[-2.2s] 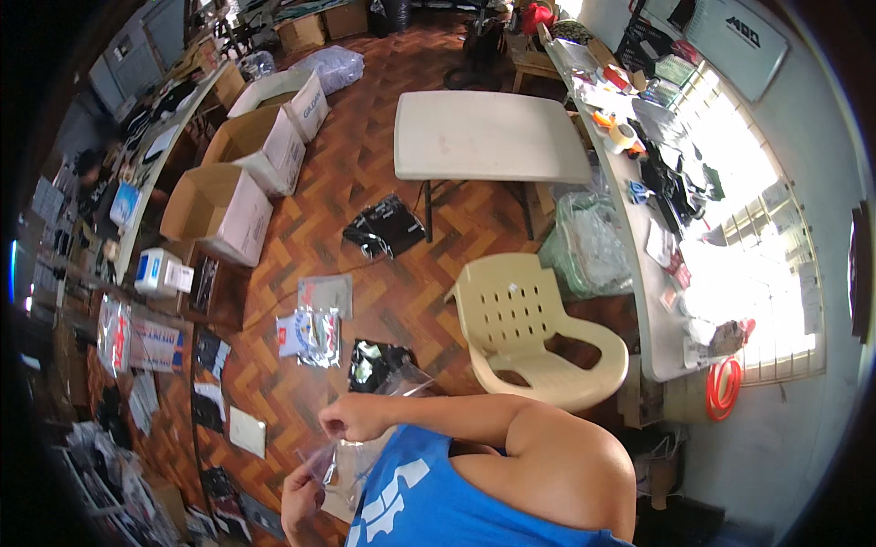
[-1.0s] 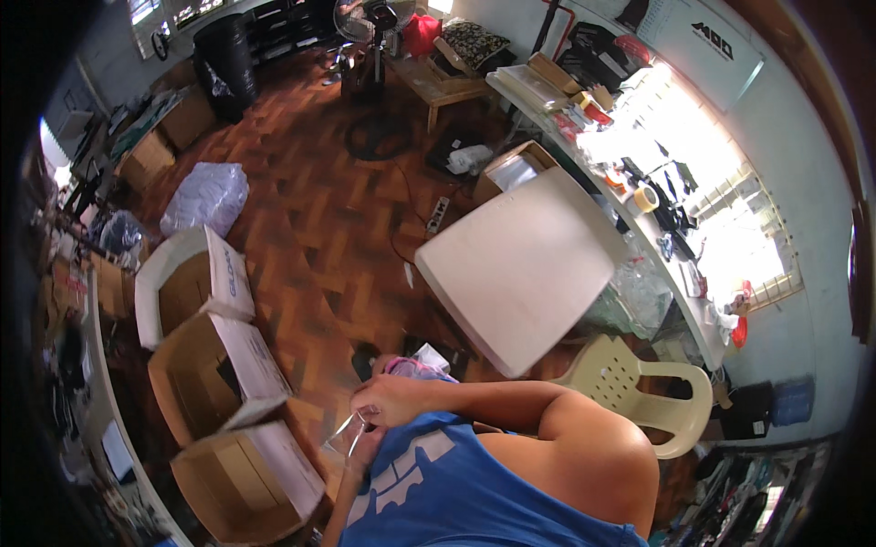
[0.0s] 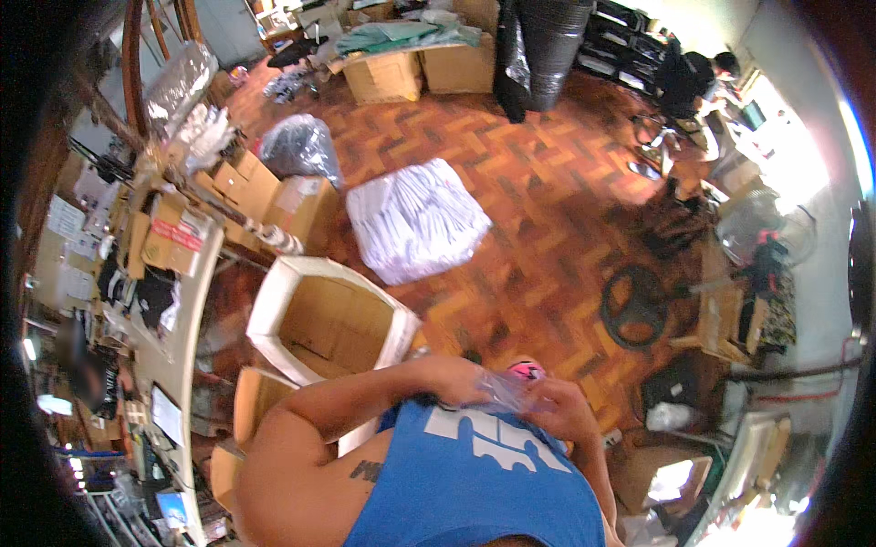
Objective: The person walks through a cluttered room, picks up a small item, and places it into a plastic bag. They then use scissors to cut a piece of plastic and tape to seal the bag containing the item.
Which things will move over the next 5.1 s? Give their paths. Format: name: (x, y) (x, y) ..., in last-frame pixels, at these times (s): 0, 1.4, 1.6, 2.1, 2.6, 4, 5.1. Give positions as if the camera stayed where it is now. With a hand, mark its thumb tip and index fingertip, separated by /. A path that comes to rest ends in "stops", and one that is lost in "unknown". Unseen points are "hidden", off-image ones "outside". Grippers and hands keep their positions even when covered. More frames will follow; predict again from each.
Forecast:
clear plastic bag: (501, 392) (449, 37) (407, 19) (322, 14) (238, 38) (204, 44) outside
left hand: (487, 402)/(492, 389) (449, 33)/(444, 38) (414, 16)/(408, 16) (311, 12)/(316, 9) (233, 21)/(226, 33) (187, 33)/(192, 32) outside
right hand: (524, 418)/(523, 404) (434, 35)/(429, 44) (399, 14)/(393, 21) (304, 19)/(301, 27) (247, 22)/(247, 25) (211, 35)/(210, 34) outside

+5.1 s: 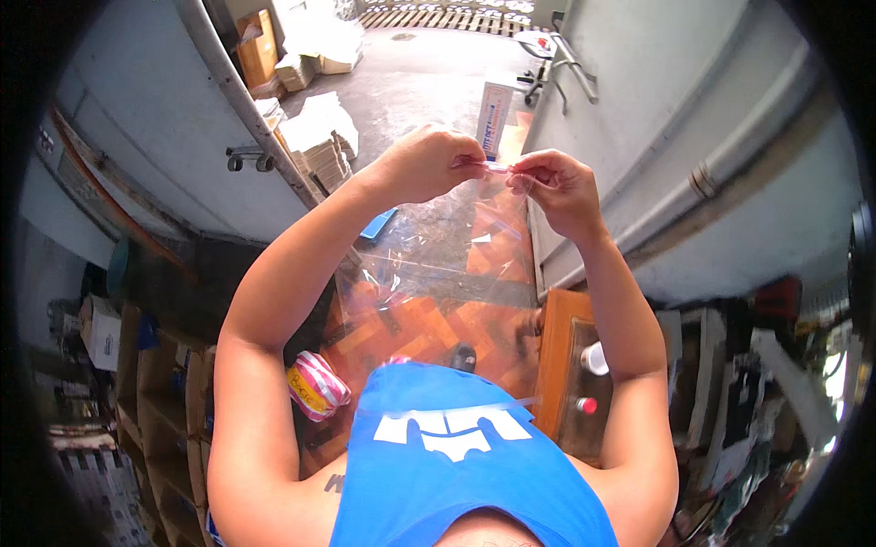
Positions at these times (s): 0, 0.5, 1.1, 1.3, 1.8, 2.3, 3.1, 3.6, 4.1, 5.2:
clear plastic bag: (438, 260) (425, 104) (423, 66) (423, 51) (450, 25) (517, 23) (627, 54) (679, 85) (697, 107) (683, 49)
black-handled scissors: hidden hidden hidden hidden hidden hidden hidden hidden (761, 142) (761, 165)
left hand: (483, 172)/(479, 165) (454, 56)/(451, 55) (424, 65)/(425, 62) (424, 50)/(424, 48) (449, 23)/(450, 22) (519, 23)/(521, 24) (631, 56)/(631, 58) (688, 89)/(685, 90) (704, 107)/(701, 106) (683, 52)/(683, 51)
right hand: (516, 177)/(516, 165) (463, 62)/(459, 55) (432, 65)/(432, 65) (431, 54)/(429, 54) (454, 27)/(455, 29) (521, 26)/(522, 29) (635, 59)/(641, 67) (703, 91)/(706, 95) (732, 137)/(733, 141) (755, 178)/(757, 182)

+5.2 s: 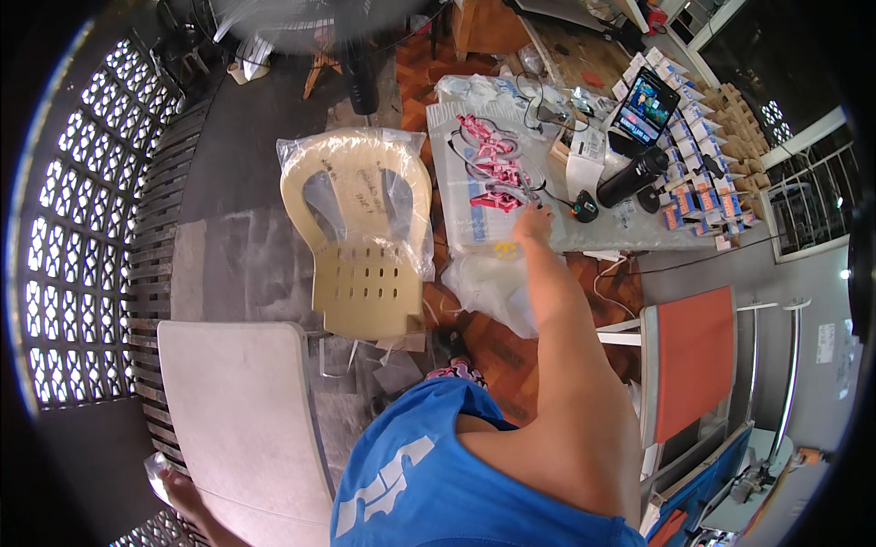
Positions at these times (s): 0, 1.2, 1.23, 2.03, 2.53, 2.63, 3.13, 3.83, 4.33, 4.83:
clear plastic bag: (160, 476) (245, 433) (245, 433) (247, 436) (245, 438) (246, 439) (250, 446) (266, 465) (354, 399) (385, 397)
black-handled scissors: (523, 198) (309, 479) (308, 481) (299, 484) (296, 476) (295, 476) (251, 470) (337, 364) (534, 312) (522, 325)
left hand: (169, 473)/(164, 469) (285, 474)/(278, 470) (286, 474)/(280, 471) (295, 468)/(291, 468) (295, 468)/(291, 469) (295, 469)/(291, 469) (302, 475)/(298, 478) (274, 492)/(273, 491) (343, 406)/(341, 406) (381, 395)/(379, 395)
right hand: (526, 215)/(532, 208) (333, 456)/(334, 447) (333, 459)/(333, 450) (323, 468)/(322, 457) (318, 460)/(314, 454) (314, 460)/(312, 454) (264, 455)/(268, 448) (368, 368)/(358, 355) (534, 307)/(538, 310) (517, 334)/(522, 326)

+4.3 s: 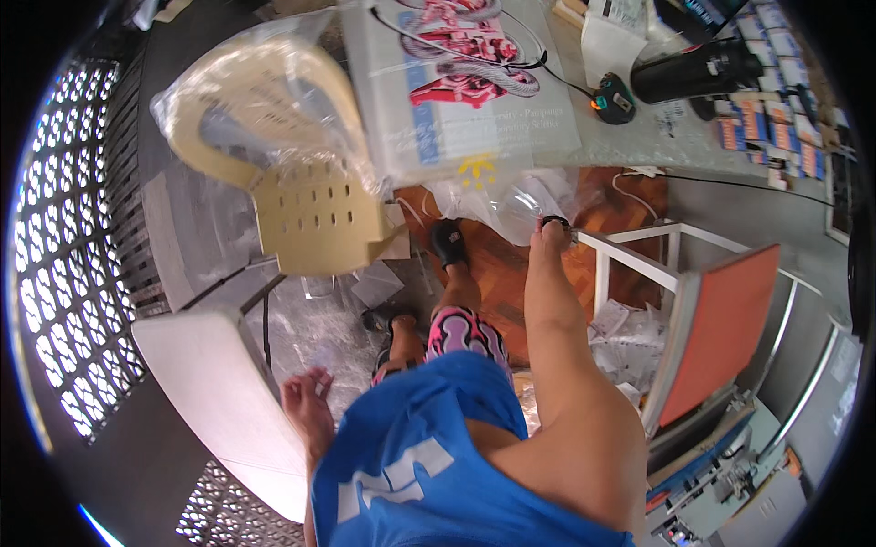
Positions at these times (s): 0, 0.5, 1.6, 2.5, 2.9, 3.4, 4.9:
clear plastic bag: (315, 366) (345, 368) (254, 367) (246, 413) (227, 422) (222, 428) (212, 442)
black-handled scissors: (550, 222) (532, 245) (486, 106) stops
left hand: (303, 378)/(301, 378) (340, 367)/(338, 367) (209, 387)/(212, 384) (239, 435)/(241, 428) (231, 437)/(232, 430) (216, 443)/(216, 440) (212, 463)/(214, 456)
right hand: (550, 212)/(555, 214) (526, 249)/(534, 237) (282, 387)/(287, 360) (219, 412)/(216, 398) (212, 425)/(212, 417) (209, 435)/(207, 427) (213, 454)/(209, 446)

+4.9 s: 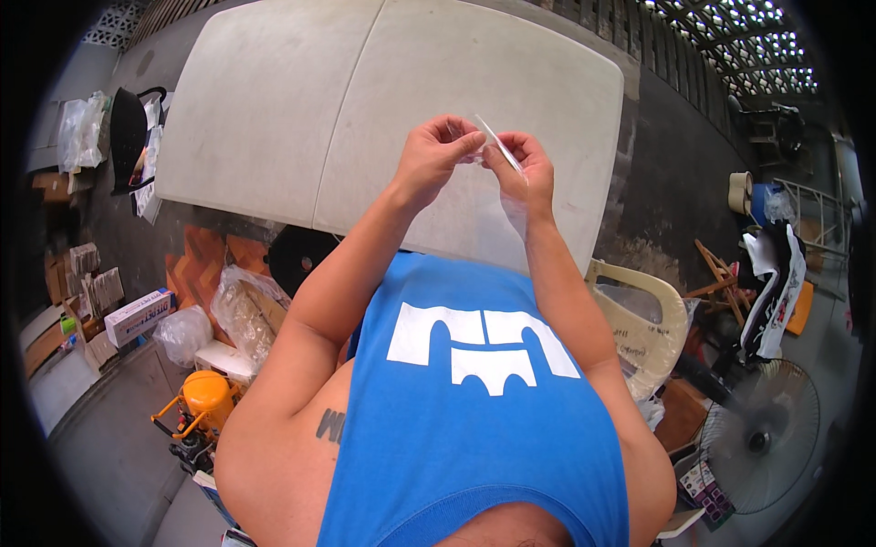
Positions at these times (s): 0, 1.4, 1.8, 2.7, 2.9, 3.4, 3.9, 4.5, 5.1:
clear plastic bag: (501, 157) (473, 174) (482, 192) (502, 186) (502, 186) (502, 186) (502, 186) (502, 186) (509, 192)
black-handled scissors: (574, 461) (574, 461) (574, 461) (574, 461) (574, 461) (574, 461) (575, 453) (574, 443) (478, 276)
left hand: (479, 132)/(479, 134) (443, 178)/(438, 175) (433, 171)/(428, 170) (553, 439)/(589, 442) (550, 301)/(575, 296) (505, 202)/(521, 175) (449, 180)/(462, 164) (396, 181)/(409, 172) (457, 185)/(464, 177)
right hand: (489, 146)/(497, 140) (539, 203)/(525, 202) (537, 211)/(534, 214) (551, 259)/(558, 259) (528, 341)/(528, 342) (487, 426)/(487, 425) (560, 441)/(565, 439) (566, 448)/(579, 450) (455, 292)/(462, 273)

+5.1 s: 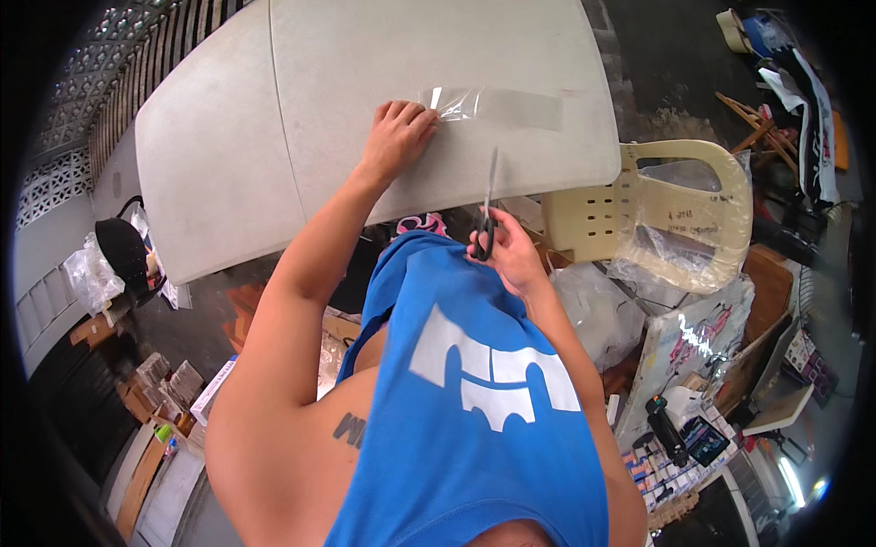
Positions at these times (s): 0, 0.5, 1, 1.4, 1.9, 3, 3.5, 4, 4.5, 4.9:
clear plastic bag: (490, 107) (488, 106) (490, 110) (486, 111) (487, 110) (438, 113) stops
black-handled scissors: (489, 212) (460, 175) (459, 164) (462, 160) (465, 161) (579, 343) (553, 388) (680, 362) (677, 356) hidden
left hand: (433, 127)/(435, 115) (437, 125)/(437, 118) (437, 127)/(437, 119) (435, 126)/(436, 118) (432, 127)/(434, 118) (375, 111)/(381, 85) (580, 219)/(599, 209) (493, 238)/(493, 226) (416, 272)/(410, 271) (484, 263)/(479, 250)
right hand: (483, 238)/(484, 214) (450, 189)/(460, 175) (448, 177)/(459, 168) (455, 178)/(462, 163) (457, 180)/(470, 164) (576, 338)/(578, 348) (566, 386)/(558, 380) (673, 366)/(675, 372) (665, 359)/(672, 359) (598, 305)/(601, 296)

